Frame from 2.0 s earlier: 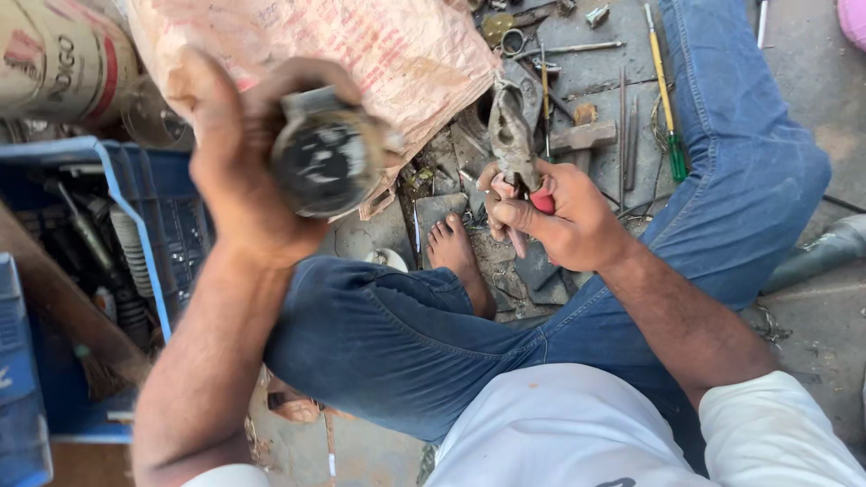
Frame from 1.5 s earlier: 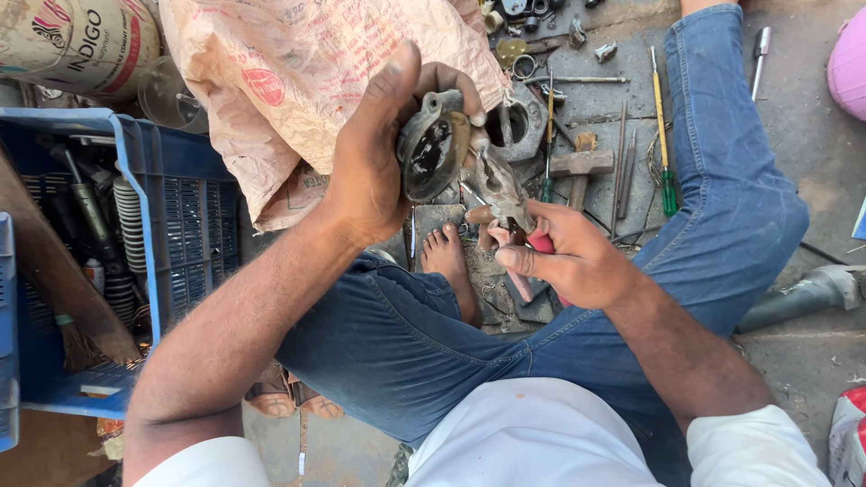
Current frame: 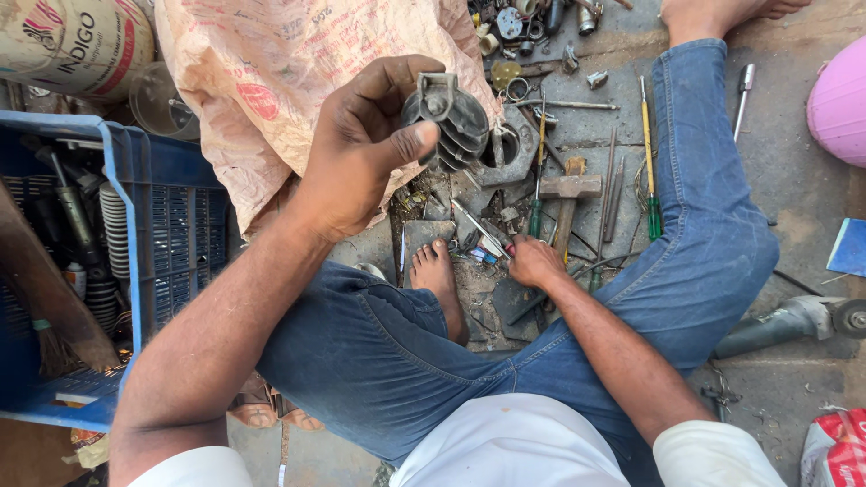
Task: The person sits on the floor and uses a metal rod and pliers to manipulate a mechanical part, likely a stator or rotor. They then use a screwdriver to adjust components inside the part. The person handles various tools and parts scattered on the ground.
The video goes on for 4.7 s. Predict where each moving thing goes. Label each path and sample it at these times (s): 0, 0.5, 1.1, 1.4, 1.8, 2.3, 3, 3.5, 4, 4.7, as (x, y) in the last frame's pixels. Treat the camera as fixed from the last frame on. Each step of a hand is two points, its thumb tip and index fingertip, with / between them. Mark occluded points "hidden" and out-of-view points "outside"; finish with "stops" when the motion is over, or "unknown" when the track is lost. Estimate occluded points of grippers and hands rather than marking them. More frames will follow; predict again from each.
round finned metal housing: (445, 124) (459, 139) (636, 205) (757, 278) (779, 454) (689, 406) (685, 400) (681, 400) (690, 405) outside
pliers with red and pink handles: (503, 246) (503, 232) (568, 227) stops
left hand: (437, 133)/(439, 79) (440, 118)/(432, 106) (501, 185)/(510, 159) (497, 165)/(503, 137) (469, 158)/(474, 133) (442, 143)/(443, 120) (429, 146)/(429, 121) (427, 152)/(429, 126) (424, 161)/(427, 133) (428, 170)/(432, 142)
right hand: (516, 264)/(521, 248) (501, 253)/(512, 216) (698, 221)/(621, 176) (772, 318)/(780, 270) (776, 450)/(799, 452) (707, 415)/(706, 413) (683, 404)/(694, 410) (681, 396)/(685, 398) (670, 406)/(719, 409) outside

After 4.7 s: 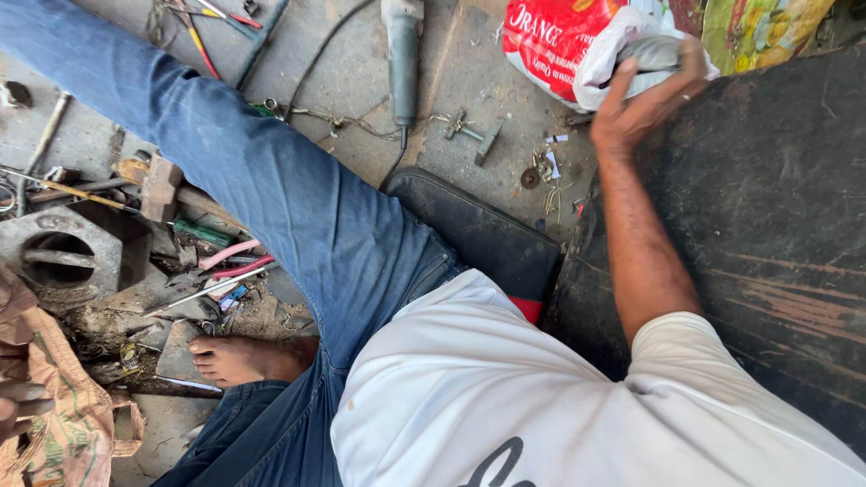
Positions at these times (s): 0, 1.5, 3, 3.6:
left hand: (87, 414)/(65, 391) outside outside outside
right hand: (626, 65)/(683, 43) (103, 448)/(50, 463) (254, 224)/(242, 225) (256, 209)/(241, 209)

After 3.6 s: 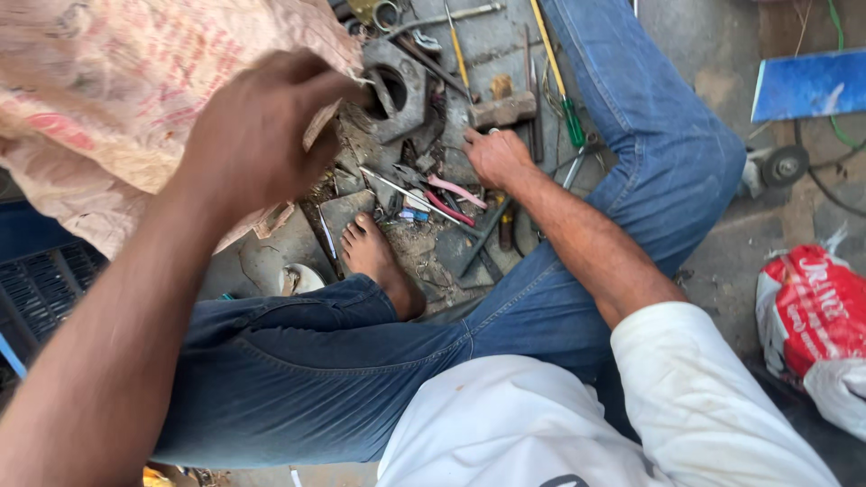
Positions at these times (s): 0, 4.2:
right hand: (485, 166)/(476, 154) (412, 178)/(394, 145)

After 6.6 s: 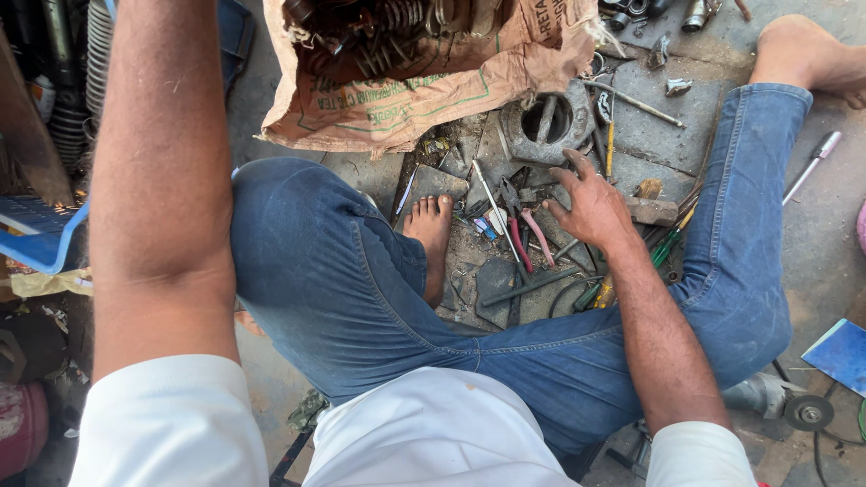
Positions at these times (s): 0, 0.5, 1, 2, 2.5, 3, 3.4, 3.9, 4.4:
peach woven sack with red print: hidden hidden (422, 24) (422, 20) outside stops
motorcycle handlebar grip with lever assembly: hidden hidden hidden hidden (368, 76) (609, 125) (617, 125) (548, 168) (539, 129)
right hand: (548, 207)/(555, 171) (547, 206)/(554, 170) (548, 208)/(554, 171) (554, 205)/(560, 172) (556, 220)/(562, 187) (615, 235)/(600, 165) (716, 170)/(707, 133) (656, 169)/(640, 135) (675, 157)/(656, 139)

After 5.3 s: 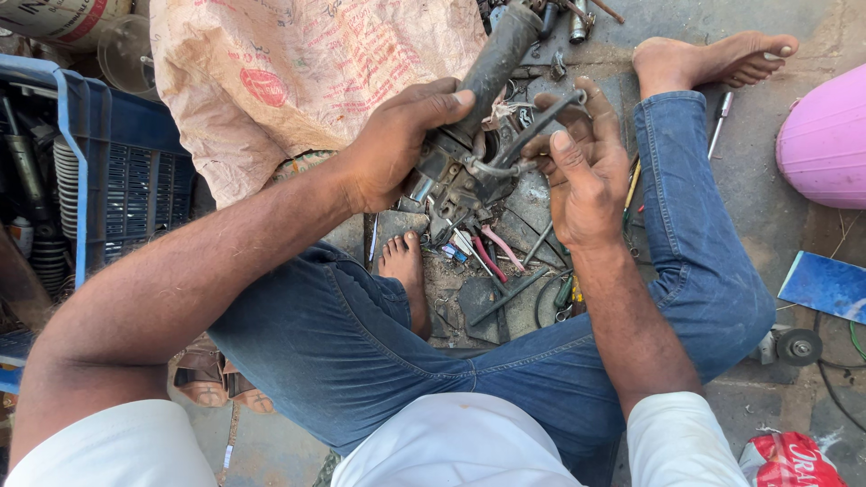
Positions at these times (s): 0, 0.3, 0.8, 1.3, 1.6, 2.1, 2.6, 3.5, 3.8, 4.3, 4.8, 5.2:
motorcycle handlebar grip with lever assembly: (463, 129) (463, 117) (497, 118) (497, 119) (490, 133) (498, 129) (503, 125) (519, 123) (518, 125) (483, 139) (498, 111) (463, 45)
left hand: (465, 92)/(483, 111) (450, 97)/(483, 95) (485, 128)/(481, 76) (480, 101)/(475, 77) (468, 87)/(495, 90) (471, 87)/(509, 99) (468, 74)/(510, 92) (472, 87)/(512, 130) (469, 86)/(511, 129) (438, 72)/(494, 138) (481, 123)/(496, 76) (459, 91)/(475, 44)
right hand: (561, 136)/(581, 82) (555, 141)/(581, 89) (559, 167)/(531, 134) (551, 187)/(524, 142) (522, 199)/(521, 150) (528, 195)/(536, 149) (543, 189)/(548, 144) (517, 197)/(534, 167) (516, 197)/(533, 168) (507, 211)/(517, 193) (573, 156)/(578, 149) (631, 205)/(637, 201)

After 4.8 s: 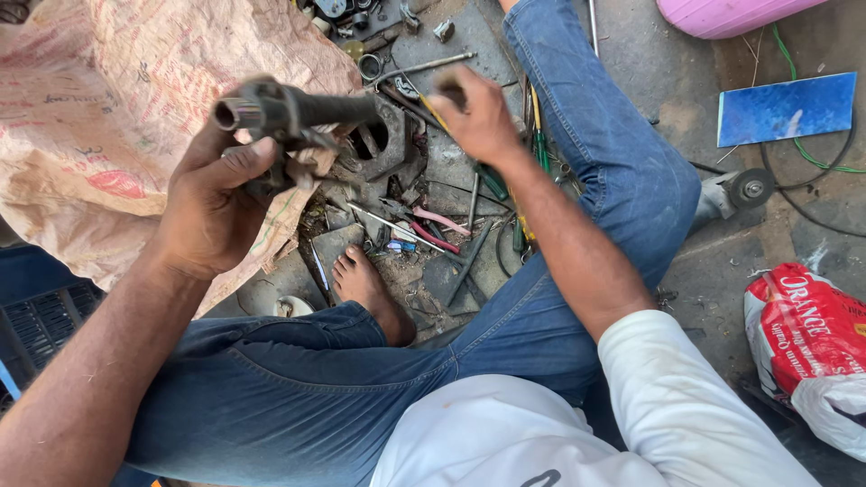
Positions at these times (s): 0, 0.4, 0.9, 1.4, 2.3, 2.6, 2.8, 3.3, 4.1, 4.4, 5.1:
motorcycle handlebar grip with lever assembly: (291, 119) (203, 72) (169, 84) (135, 97) (114, 76) (91, 94) (101, 86) (95, 93) (94, 104) (98, 105) (69, 148)
long yellow screwdriver with green handle: (536, 111) (536, 111) (537, 109) (464, 124) (342, 254) (332, 262) (340, 261) (341, 256) (337, 257) (347, 261) (392, 256)
left hand: (270, 144)/(274, 81) (226, 123)/(223, 62) (109, 103)/(176, 67) (95, 152)/(161, 77) (227, 200)/(37, 61) (46, 194)/(106, 82) (16, 161)/(121, 93) (24, 160)/(116, 93) (28, 169)/(117, 98) (55, 181)/(68, 67) (5, 248)/(60, 86)
right hand: (436, 107)/(440, 97) (535, 118)/(539, 111) (529, 144)/(563, 110) (484, 213)/(490, 186) (462, 285)/(458, 258) (463, 286)/(456, 265) (466, 285)/(460, 263) (468, 284)/(463, 263) (477, 280)/(468, 260) (502, 274)/(490, 254) (541, 286)/(531, 253)

